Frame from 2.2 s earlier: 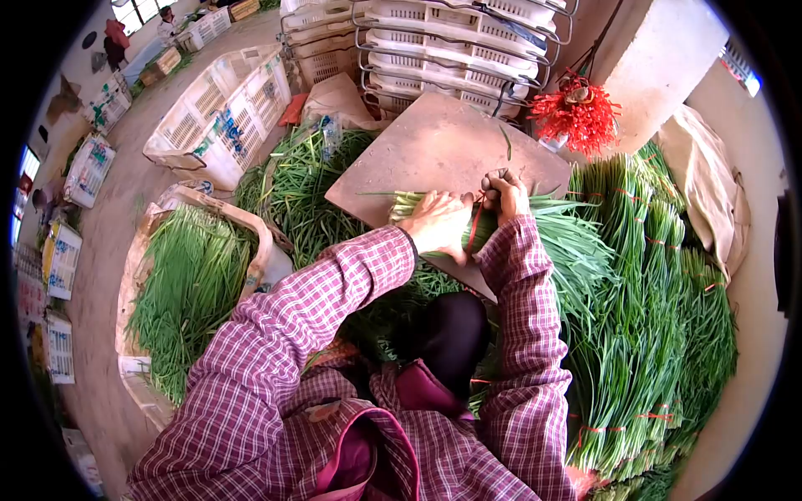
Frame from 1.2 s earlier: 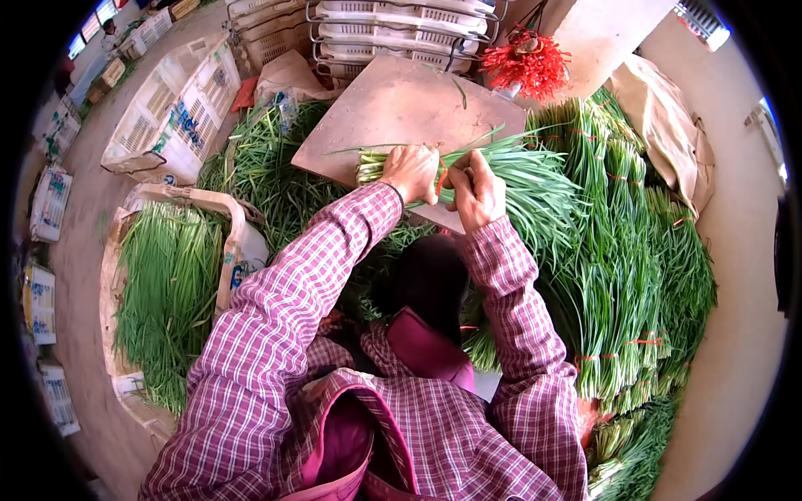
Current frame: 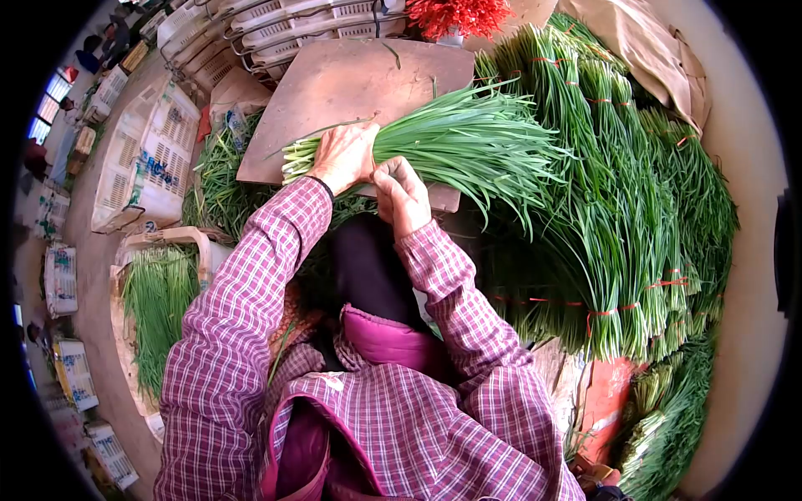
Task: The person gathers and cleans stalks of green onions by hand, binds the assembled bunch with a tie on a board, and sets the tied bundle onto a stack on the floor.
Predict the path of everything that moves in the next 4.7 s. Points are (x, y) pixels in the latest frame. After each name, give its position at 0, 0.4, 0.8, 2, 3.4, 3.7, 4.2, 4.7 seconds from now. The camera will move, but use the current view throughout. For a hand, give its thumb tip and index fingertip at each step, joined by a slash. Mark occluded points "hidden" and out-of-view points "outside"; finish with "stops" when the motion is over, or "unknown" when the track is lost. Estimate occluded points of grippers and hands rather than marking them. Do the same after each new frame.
bunch of green onions: (414, 148) (390, 139) (330, 148) (193, 233) (214, 258) (216, 257) (223, 255) (191, 271)
red plastic tie: (375, 169) (353, 168) (295, 189) (210, 315) (230, 344) (232, 342) (234, 340) (195, 302)
left hand: (381, 167)/(369, 136) (351, 182)/(339, 140) (297, 196)/(273, 154) (193, 314)/(222, 302) (211, 346)/(235, 319) (214, 345)/(239, 320) (214, 340)/(236, 312) (172, 299)/(218, 296)
right hand: (376, 174)/(379, 178) (403, 181)/(409, 173) (296, 141)/(315, 125) (185, 249)/(179, 237) (212, 190)/(215, 164) (211, 196)/(211, 172) (293, 65)/(304, 64) (247, 313)/(178, 274)

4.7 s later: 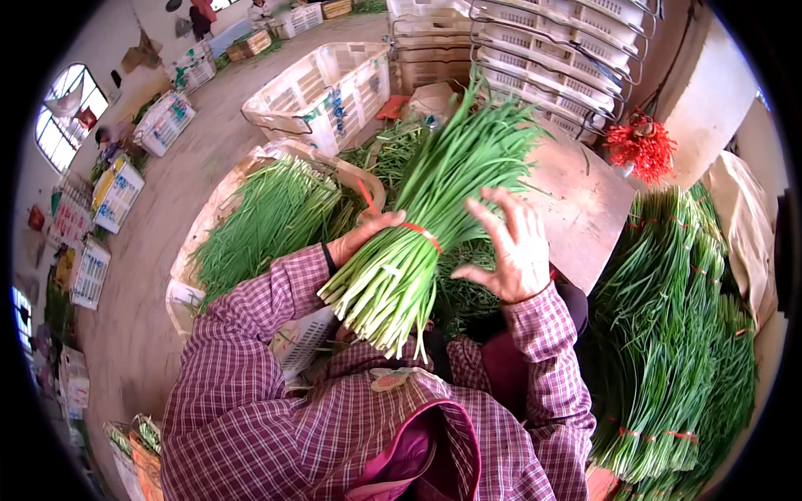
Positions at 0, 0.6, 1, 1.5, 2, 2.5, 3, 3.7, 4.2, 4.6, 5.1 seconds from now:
bunch of green onions: (436, 207) (430, 226) (422, 212) (397, 229) (407, 248) (418, 247) (418, 249) (419, 249) (433, 260) stops
red plastic tie: (416, 229) (429, 158) (411, 202) (407, 224) (418, 243) (433, 238) (415, 231) (416, 236) (433, 240) (434, 244) (440, 246)
left hand: (406, 212)/(433, 241) (399, 177)/(434, 217) (413, 253)/(394, 160) (392, 228)/(417, 200) (407, 242)/(429, 203) (433, 242)/(450, 208) (449, 248)/(439, 195) (448, 250)/(446, 207) (477, 262)/(460, 205) (476, 267)/(466, 207) (475, 267)/(457, 211)
right hand: (462, 268)/(469, 200) (444, 274)/(448, 192) (430, 185)/(460, 151) (458, 181)/(474, 149) (562, 136)/(567, 137) (488, 161)/(500, 154) (470, 159)/(479, 158) (683, 50)/(685, 50) (470, 192)/(455, 180) (554, 61)/(555, 54) (469, 207)/(495, 199)

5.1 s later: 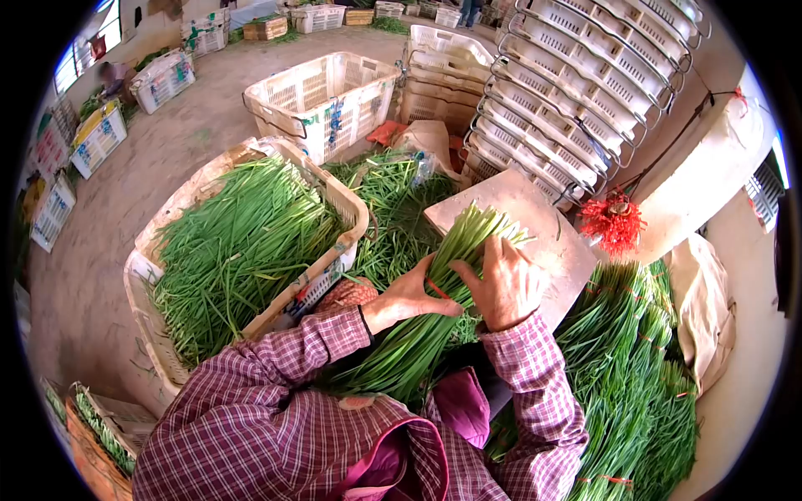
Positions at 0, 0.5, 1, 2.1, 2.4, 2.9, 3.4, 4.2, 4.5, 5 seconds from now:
bunch of green onions: (434, 303) (434, 302) (422, 289) (704, 385) (685, 352) (636, 342) stops
red plastic tie: (439, 291) (439, 289) (439, 282) (711, 377) (697, 340) (649, 321) stops
left hand: (457, 311)/(444, 256) (465, 315)/(456, 254) (434, 281)/(445, 262) (530, 343)/(539, 320) (511, 281)/(505, 273) (494, 289)/(486, 279) (514, 381)/(526, 370) (513, 364)/(522, 363) (509, 363)/(519, 363) (516, 298)/(524, 276)
right hand: (464, 259)/(490, 257) (477, 234)/(490, 235) (599, 209)/(619, 194) (682, 393)/(719, 400) (676, 356)/(706, 357) (624, 345)/(644, 336) (528, 338)/(526, 337) (516, 314)/(511, 318) (527, 325)/(523, 323) (602, 337)/(597, 330)

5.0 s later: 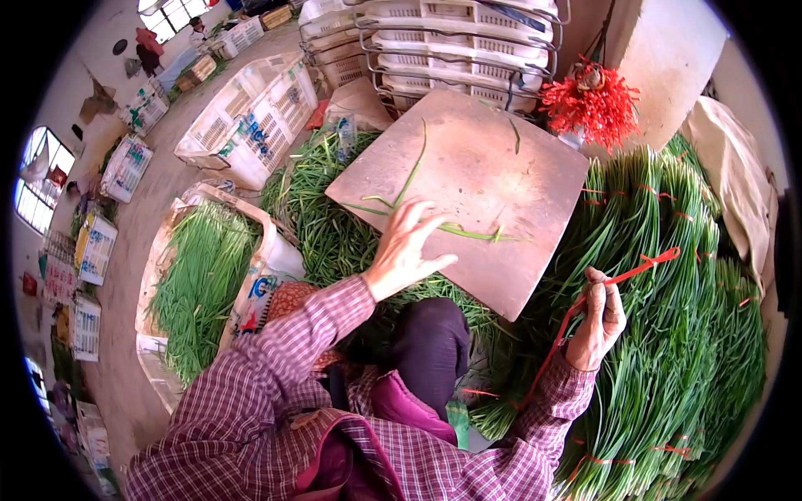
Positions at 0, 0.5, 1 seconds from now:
red plastic tie: (589, 291) (504, 221) (458, 191)
loose green onion stalks: (454, 229) (357, 150) hidden
left hand: (449, 256)/(449, 221) (329, 176)/(322, 171) (232, 326)/(236, 322)
right hand: (597, 283)/(588, 271) (513, 183)/(502, 181) (457, 144)/(465, 152)

